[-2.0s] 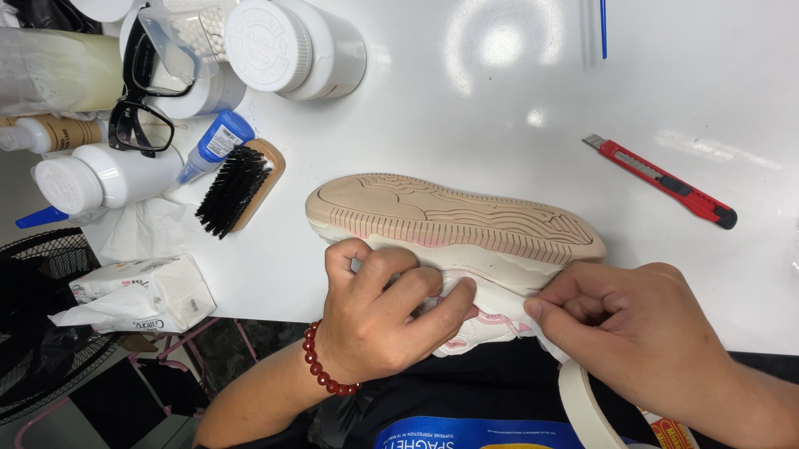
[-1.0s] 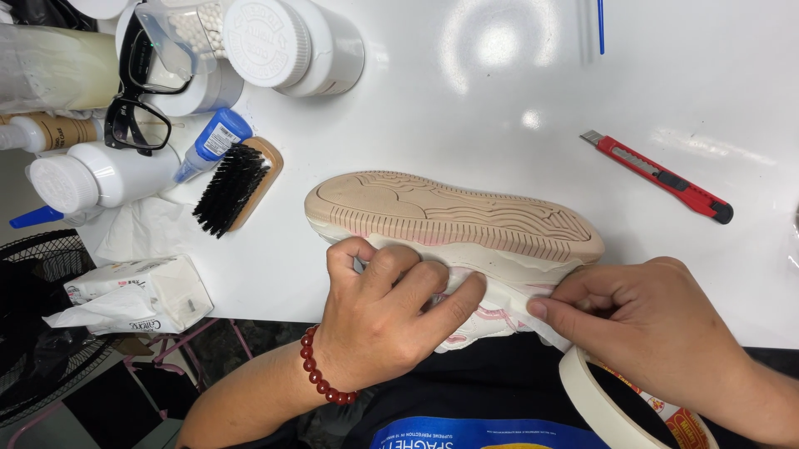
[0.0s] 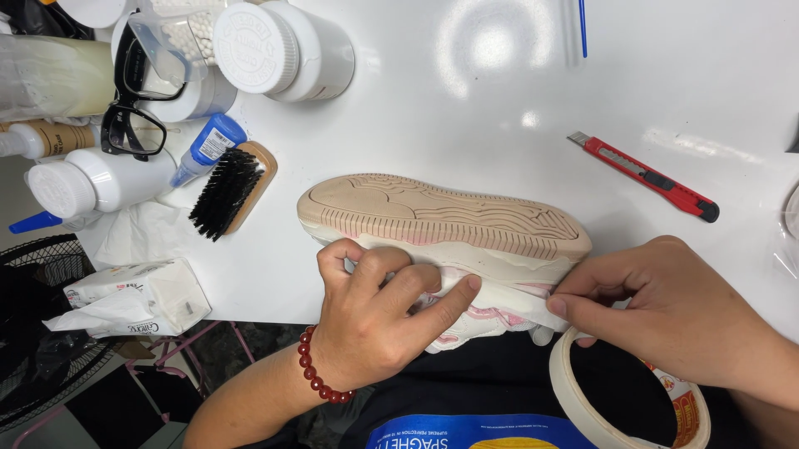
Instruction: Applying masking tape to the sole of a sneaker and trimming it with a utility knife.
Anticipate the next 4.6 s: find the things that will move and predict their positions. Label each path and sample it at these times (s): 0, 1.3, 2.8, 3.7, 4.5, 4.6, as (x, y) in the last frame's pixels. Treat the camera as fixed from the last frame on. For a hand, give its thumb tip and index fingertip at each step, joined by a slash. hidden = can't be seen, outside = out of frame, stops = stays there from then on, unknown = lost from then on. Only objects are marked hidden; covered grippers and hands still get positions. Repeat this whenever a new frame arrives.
narrow masking tape roll: (628, 390) (616, 378) (609, 375) stops
left hand: (453, 300)/(473, 278) (481, 317)/(455, 271) (470, 315)/(487, 282) (461, 304)/(494, 283) (466, 310)/(494, 288) (457, 304)/(495, 285)
right hand: (560, 306)/(563, 311) (546, 297)/(550, 303) (547, 301)/(544, 301) (539, 299)/(542, 302) (547, 299)/(548, 301) (551, 299)/(547, 297)

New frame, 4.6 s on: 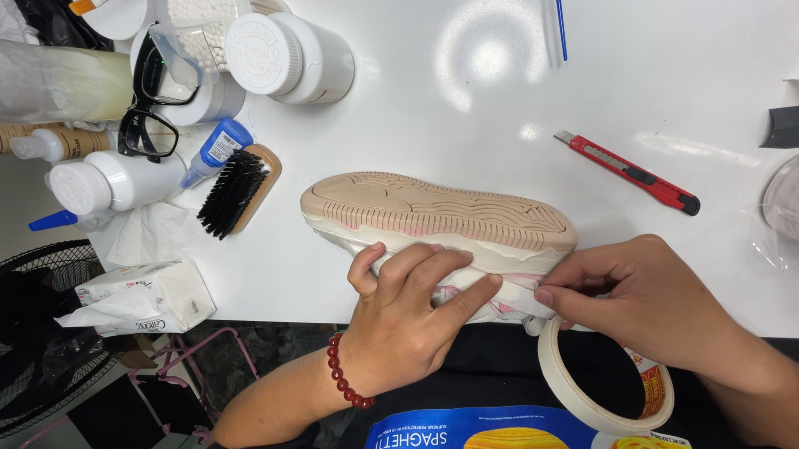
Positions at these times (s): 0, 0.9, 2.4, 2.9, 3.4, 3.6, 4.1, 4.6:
narrow masking tape roll: (605, 375) (607, 380) (607, 399) (604, 396) (595, 398) (597, 401) (598, 392) (602, 387)
left hand: (456, 298)/(492, 280) (477, 321)/(455, 280) (446, 304)/(461, 276) (450, 298)/(456, 274) (455, 269)/(446, 254) (448, 265)/(434, 246) (450, 262)/(438, 242) (450, 267)/(438, 256)
right hand: (547, 296)/(544, 295) (549, 303)/(547, 300) (538, 318)/(539, 323) (534, 315)/(535, 322) (527, 316)/(527, 318) (536, 319)/(534, 323) (527, 306)/(539, 320) (533, 306)/(541, 316)

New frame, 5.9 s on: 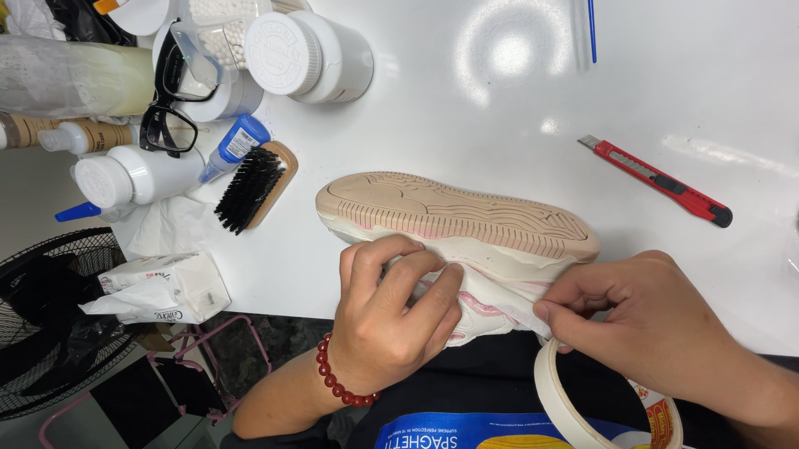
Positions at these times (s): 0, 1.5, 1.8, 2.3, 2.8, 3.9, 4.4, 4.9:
narrow masking tape roll: (608, 399) (626, 401) (610, 423) (599, 405) (613, 403) (609, 403) (608, 405) (603, 404)
left hand: (455, 293)/(459, 269) (450, 299)/(465, 272) (460, 308)/(463, 272) (454, 312)/(467, 278) (456, 295)/(456, 269) (464, 303)/(458, 273) (457, 305)/(463, 274) (456, 302)/(460, 273)
right hand: (537, 310)/(546, 325) (557, 314)/(562, 330) (531, 347)/(541, 357) (531, 324)/(535, 328) (535, 315)/(546, 321) stops

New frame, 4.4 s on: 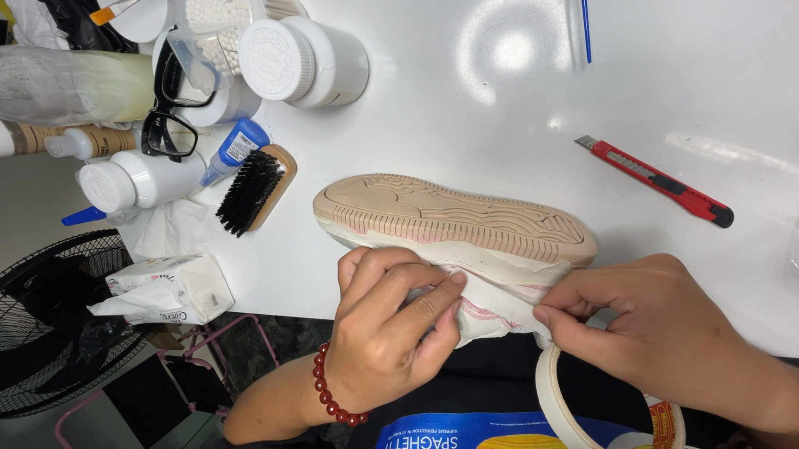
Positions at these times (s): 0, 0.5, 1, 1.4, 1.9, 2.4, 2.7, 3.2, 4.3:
narrow masking tape roll: (609, 407) (604, 405) (599, 398) (602, 403) (607, 404) (608, 405) (607, 404) (603, 402) (627, 347)
left hand: (455, 307)/(460, 276) (455, 304)/(458, 275) (453, 299)/(457, 272) (454, 298)/(455, 269) (461, 304)/(447, 274) (466, 308)/(460, 275) (469, 314)/(468, 287) (469, 304)/(469, 287) (478, 345)/(481, 301)
right hand: (536, 320)/(543, 319) (535, 320)/(542, 318) (537, 314)/(544, 311) (535, 312)/(544, 322) (536, 311)/(543, 325) (539, 316)/(551, 329) (550, 318)/(557, 332) (539, 314)/(556, 330) (645, 387)/(610, 350)

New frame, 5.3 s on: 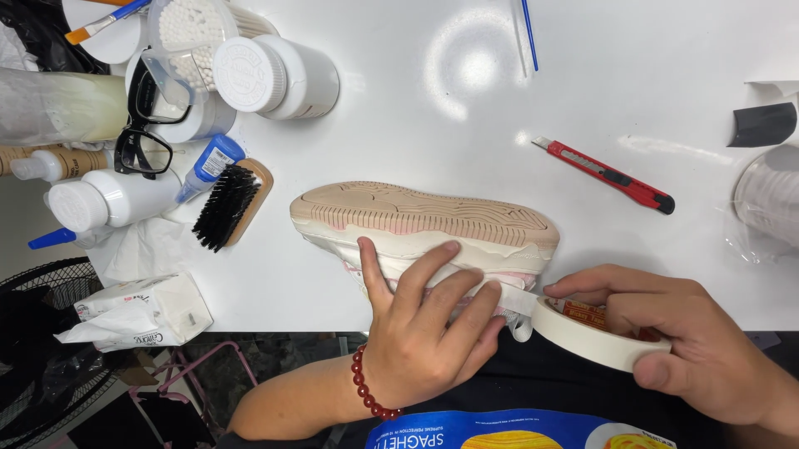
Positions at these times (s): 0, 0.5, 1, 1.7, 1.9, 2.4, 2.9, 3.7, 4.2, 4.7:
white and pink sneaker: (431, 249) (433, 254) (433, 254) (433, 254) (433, 254) (433, 254) (433, 254) (420, 250) (420, 254) (413, 258)
narrow masking tape roll: (602, 327) (531, 371) (533, 372) (580, 383) (582, 382) (586, 391) (536, 429) (448, 364) (401, 373) (396, 374)
red utility knife: (605, 175) (605, 175) (603, 174) (572, 242) (567, 254) (596, 242) (611, 259) (515, 322) (505, 363) (486, 367)
left hand: (500, 325)/(492, 289) (525, 336)/(539, 322) (524, 346)/(532, 326) (584, 357)/(583, 344) (583, 357)/(593, 345) (593, 384)/(609, 379) (523, 396)/(536, 397) (431, 314)/(428, 295) (416, 319)/(396, 312) (409, 317)/(392, 308)
right hand: (638, 361)/(632, 357) (632, 376)/(592, 304) (607, 189)/(609, 172) (553, 265)/(538, 257) (545, 284)/(535, 276) (570, 271)/(549, 262) (571, 284)/(574, 225) (503, 314)/(484, 279) (481, 350)/(457, 273) (465, 371)/(436, 259)

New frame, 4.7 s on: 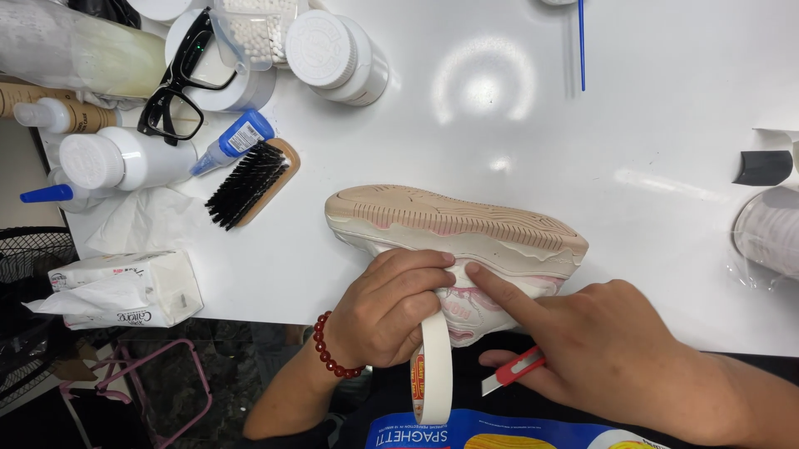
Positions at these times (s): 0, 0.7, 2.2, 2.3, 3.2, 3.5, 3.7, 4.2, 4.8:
white and pink sneaker: (459, 253) (456, 248) (467, 258) (465, 260) (478, 287) stops
narrow masking tape roll: (431, 367) (437, 362) (439, 363) (445, 362) (365, 369) (384, 371) (395, 329) outside outside
red utility knife: (526, 364) (550, 347) (635, 317) (636, 300) (620, 185) (672, 231) stops
left hand: (446, 311)/(432, 300) (445, 314)/(443, 305) (451, 312)/(438, 309) (449, 310)/(438, 304) (388, 309)/(391, 297) (406, 313)/(420, 298) (413, 277)/(432, 264) outside/(452, 437) outside
right hand: (492, 370)/(470, 260) (506, 363)/(482, 272) (565, 289)/(585, 254) (561, 283)/(580, 242) (618, 200)/(629, 171) (592, 274)/(614, 253) (483, 397)/(498, 343) (558, 374)/(557, 366) outside

